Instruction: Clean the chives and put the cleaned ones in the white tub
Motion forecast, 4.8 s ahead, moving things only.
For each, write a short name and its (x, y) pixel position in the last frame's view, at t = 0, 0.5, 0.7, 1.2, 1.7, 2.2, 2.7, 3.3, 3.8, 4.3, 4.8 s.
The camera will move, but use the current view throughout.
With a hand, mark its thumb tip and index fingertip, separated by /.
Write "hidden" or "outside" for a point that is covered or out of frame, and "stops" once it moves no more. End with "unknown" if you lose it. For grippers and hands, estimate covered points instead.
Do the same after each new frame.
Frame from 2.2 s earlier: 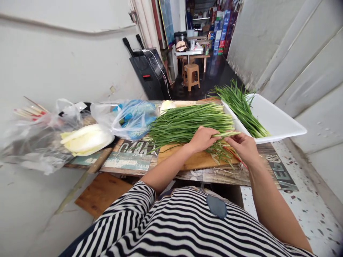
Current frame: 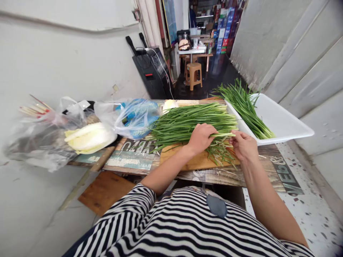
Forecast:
handful of green chives: (193, 136) (192, 137) (192, 139) (188, 131) (191, 132) (193, 133) (195, 135) (193, 135) (185, 133) (192, 134) (195, 136)
left hand: (215, 135)/(217, 135) (216, 137)/(218, 138) (216, 139)/(218, 140) (208, 121)/(208, 118) unknown
right hand: (231, 130)/(232, 133) (230, 138)/(231, 139) (232, 138)/(233, 143) (204, 150)/(205, 146) (219, 144)/(217, 140) (232, 138)/(232, 137) (229, 140)/(230, 139) (226, 138)/(225, 137) (235, 132)/(233, 131) (236, 135)/(234, 134) (226, 135)/(224, 136)

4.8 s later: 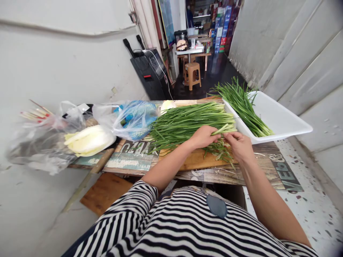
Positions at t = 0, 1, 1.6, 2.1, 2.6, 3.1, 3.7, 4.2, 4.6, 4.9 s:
left hand: (221, 136)/(216, 142) (214, 132)/(211, 138) (213, 134)/(212, 138) (213, 133)/(209, 138) (210, 129)/(207, 134) (210, 124)/(210, 128) (219, 134)/(217, 137) (218, 136)/(215, 138) (216, 137)/(213, 141) (215, 133)/(214, 135)
right hand: (223, 133)/(222, 135) (220, 132)/(222, 134) (227, 132)/(226, 131) (222, 137)/(220, 137) (231, 129)/(232, 140) (230, 128)/(230, 129) (230, 135)/(231, 136) (220, 135)/(221, 134) (229, 129)/(229, 131) (224, 136)/(224, 138)

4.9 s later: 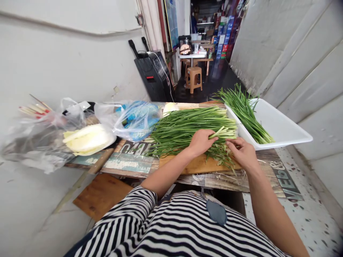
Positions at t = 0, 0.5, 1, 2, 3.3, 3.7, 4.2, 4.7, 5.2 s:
left hand: (217, 138)/(216, 140) (218, 139)/(217, 141) (218, 139)/(215, 143) (216, 139)/(213, 141) (220, 145)/(216, 148) (213, 131)/(210, 136) (218, 133)/(217, 135) (221, 144)/(218, 144) (218, 141)/(212, 144)
right hand: (226, 142)/(226, 143) (224, 140)/(226, 143) (226, 140)/(226, 143) (227, 144)/(225, 149) (227, 149)/(229, 153) (234, 135)/(231, 136) (236, 145)/(231, 142) (224, 145)/(221, 143) (229, 145)/(228, 138)

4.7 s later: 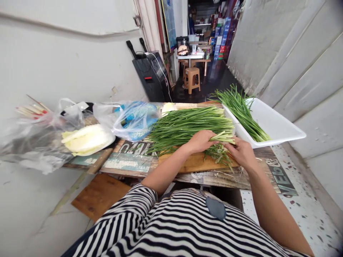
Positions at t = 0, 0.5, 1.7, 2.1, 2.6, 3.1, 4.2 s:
right hand: (222, 144)/(219, 142) (227, 143)/(226, 137) (224, 140)/(222, 139) (225, 134)/(225, 138) (225, 137)/(225, 142) (226, 139)/(226, 143) (226, 140)/(227, 141)

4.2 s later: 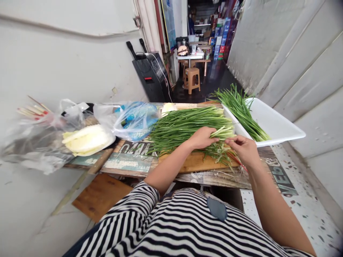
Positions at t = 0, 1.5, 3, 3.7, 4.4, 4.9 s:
right hand: (226, 140)/(227, 140) (222, 138)/(221, 136) (227, 140)/(226, 135) (233, 132)/(229, 136) (229, 149)/(228, 150) (221, 142)/(222, 142)

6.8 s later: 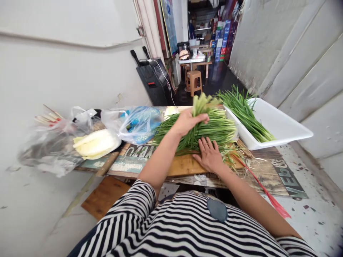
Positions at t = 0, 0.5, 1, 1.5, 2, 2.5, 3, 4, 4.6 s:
handful of green chives: (189, 123) (197, 23) (252, 117) (243, 114) stops
single green chive stalk: hidden hidden hidden hidden hidden (185, 153) (184, 150) (182, 149) (179, 146)
left hand: (209, 114)/(207, 118) outside (266, 126)/(270, 126) (271, 128)/(282, 123) (204, 156)/(208, 152) (197, 150)/(201, 149) (218, 143)/(216, 146) (213, 145)/(214, 146) (206, 137)/(208, 136)
right hand: (193, 153)/(197, 140) (193, 153)/(197, 141) (194, 156)/(195, 143) (199, 154)/(198, 143) (230, 131)/(227, 131) (220, 145)/(221, 144) (230, 144)/(230, 139) (215, 145)/(214, 146) (230, 137)/(227, 135)

